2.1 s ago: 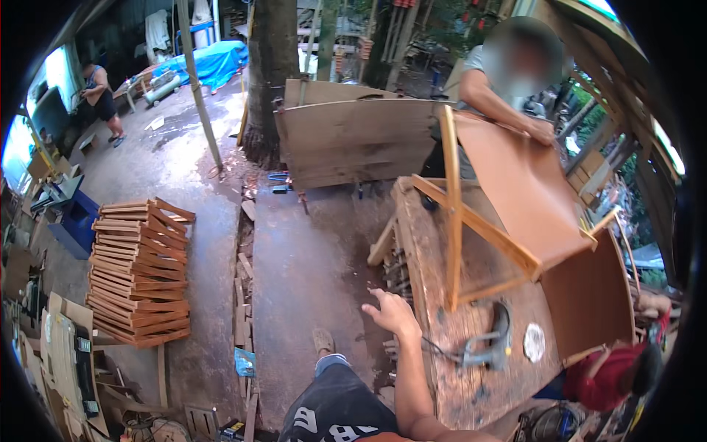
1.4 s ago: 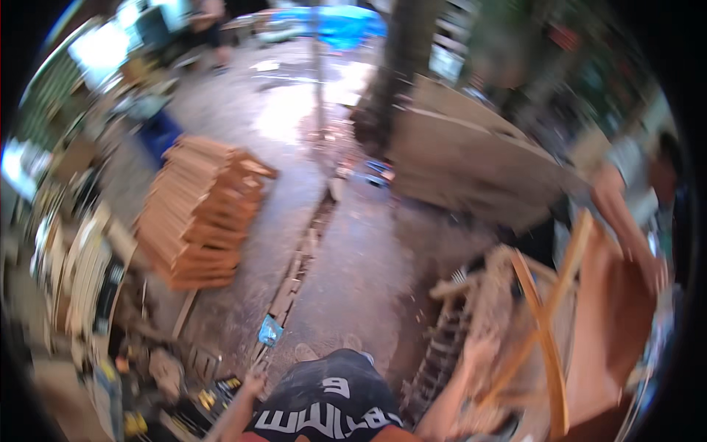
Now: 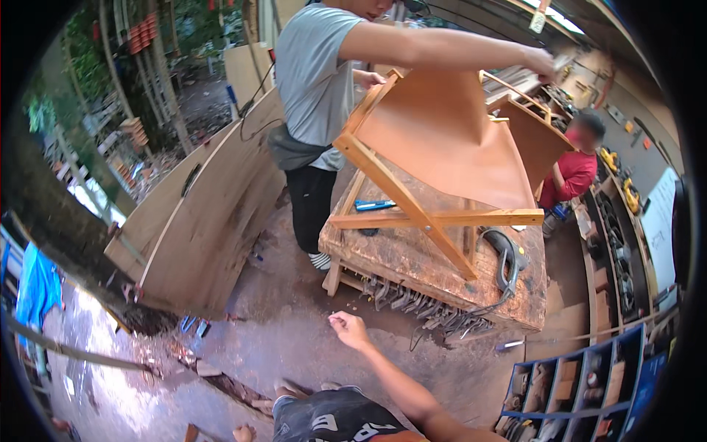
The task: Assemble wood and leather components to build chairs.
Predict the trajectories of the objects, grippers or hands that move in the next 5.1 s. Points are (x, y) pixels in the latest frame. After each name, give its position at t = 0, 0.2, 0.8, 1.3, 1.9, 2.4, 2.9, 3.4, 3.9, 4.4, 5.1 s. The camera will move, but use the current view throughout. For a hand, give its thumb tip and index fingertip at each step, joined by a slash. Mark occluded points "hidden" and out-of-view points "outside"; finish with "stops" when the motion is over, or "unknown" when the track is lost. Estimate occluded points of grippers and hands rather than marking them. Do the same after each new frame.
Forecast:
tan leather chair sling: (447, 138) (447, 138) (447, 138) (466, 154) (507, 151) (565, 117) (559, 190) (525, 192) (558, 195) (526, 194) (504, 195)
left hand: (241, 418)/(247, 421) (236, 338)/(239, 336) (403, 255)/(412, 224) (420, 128)/(415, 120) (522, 97)/(519, 84) (597, 118)/(599, 106) (583, 242)/(595, 237) (553, 263)/(556, 259) (569, 208)/(572, 199) (524, 190)/(520, 161) (487, 172)/(494, 178)
right hand: (332, 324)/(331, 320) (345, 307)/(344, 306) (380, 323)/(381, 322) (458, 331)/(455, 330) (493, 313)/(491, 313) (509, 283)/(507, 282) (515, 288)/(511, 287) (532, 293)/(528, 293) (520, 289)/(517, 289) (514, 275)/(509, 275) (507, 270)/(503, 271)

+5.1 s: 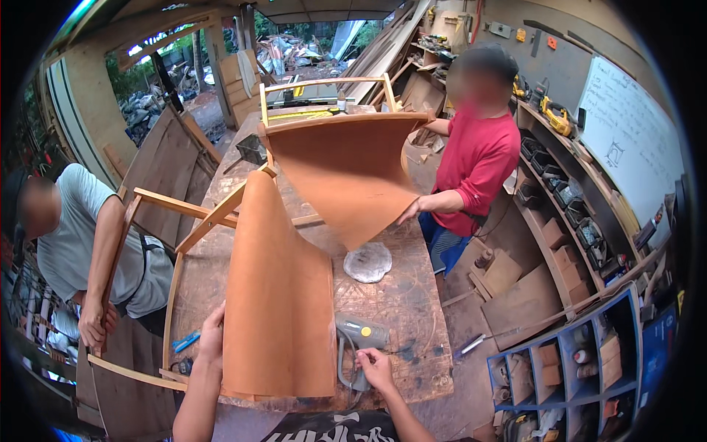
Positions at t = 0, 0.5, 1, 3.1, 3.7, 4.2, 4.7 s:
left hand: (220, 302)/(242, 295) (229, 302)/(252, 297) (240, 302)/(250, 288) (329, 360)/(328, 349) (325, 373)/(325, 358) (331, 371)/(330, 362) (327, 366)/(331, 363)
right hand: (360, 354)/(357, 354) (335, 379)/(336, 369) (339, 377)/(341, 367) (332, 373)/(323, 358) (335, 369)/(329, 357) (340, 367)/(336, 366) (336, 369)/(334, 367)

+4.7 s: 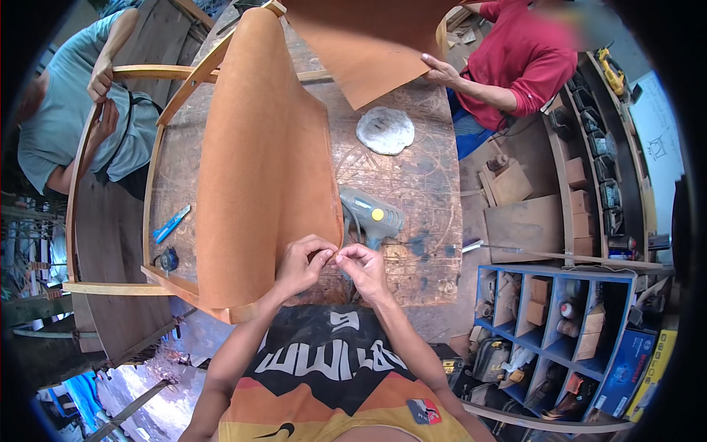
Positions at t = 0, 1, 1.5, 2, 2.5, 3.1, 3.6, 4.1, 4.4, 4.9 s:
tan leather chair sling: (265, 175) (234, 177) (161, 285) (161, 285) (161, 285) (161, 285) (161, 285) (161, 285) (209, 213) (260, 172)
left hand: (328, 254)/(333, 250) (332, 252)/(331, 250) outside (279, 365)/(275, 346) (356, 253)/(339, 251) (351, 241)/(339, 238) (344, 293)/(343, 296) (329, 280)/(327, 278) (311, 282)/(301, 289) (289, 288)/(288, 290)
right hand: (338, 257)/(336, 255) (336, 254)/(335, 253) (339, 245)/(337, 238) (338, 241)/(337, 239) (369, 229)/(368, 226) (334, 209)/(332, 210) (376, 246)/(375, 246) (374, 243)/(375, 241) (390, 248)/(391, 243) (386, 269)/(384, 261)

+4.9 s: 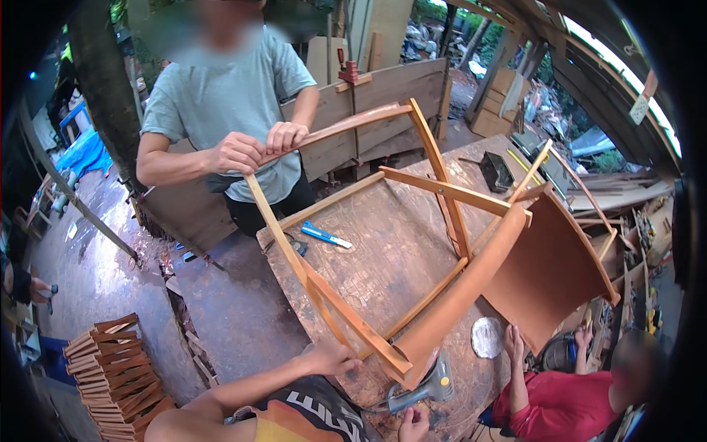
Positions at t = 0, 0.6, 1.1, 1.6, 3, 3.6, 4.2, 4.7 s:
left hand: (359, 365)/(350, 364) (389, 381)/(389, 363) (380, 376)/(380, 365) (368, 367)/(372, 358) (350, 358)/(357, 346) stops
right hand: (410, 412)/(414, 407) (399, 404)/(400, 399) (385, 395)/(385, 387) (385, 386)/(386, 383) stops

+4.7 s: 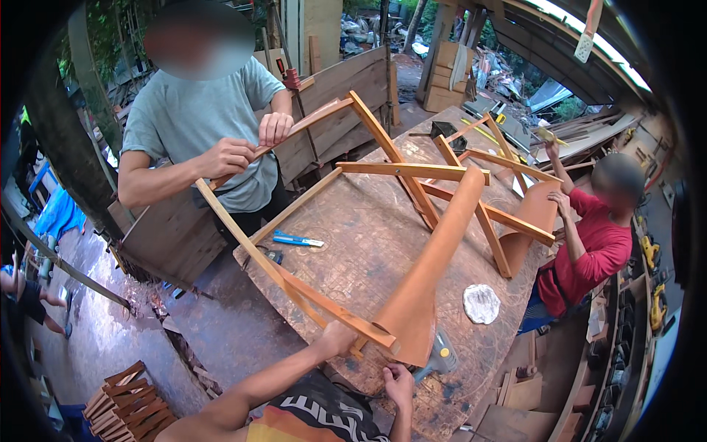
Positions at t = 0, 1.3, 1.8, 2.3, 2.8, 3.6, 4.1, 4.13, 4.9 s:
left hand: (346, 352)/(348, 340) (341, 354)/(349, 334) (340, 352)/(344, 332) (341, 354)/(345, 334) (342, 354)/(343, 336) (340, 352)/(342, 335) (345, 355)/(348, 339) (345, 355)/(348, 339) (398, 369)/(397, 360)

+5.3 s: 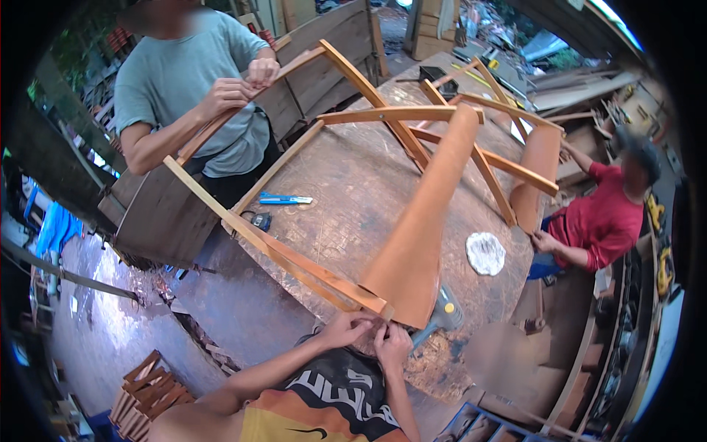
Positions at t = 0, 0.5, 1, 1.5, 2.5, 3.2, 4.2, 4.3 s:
left hand: (367, 324)/(370, 321) (282, 340)/(285, 335) outside (278, 345)/(277, 346) (303, 363)/(304, 369) (330, 367)/(327, 370) (332, 379)/(325, 377) (333, 379)/(325, 378)
right hand: (386, 327)/(387, 327) (382, 334)/(381, 332) (382, 339)/(382, 334) (415, 365)/(414, 362) (444, 358)/(451, 347) stops

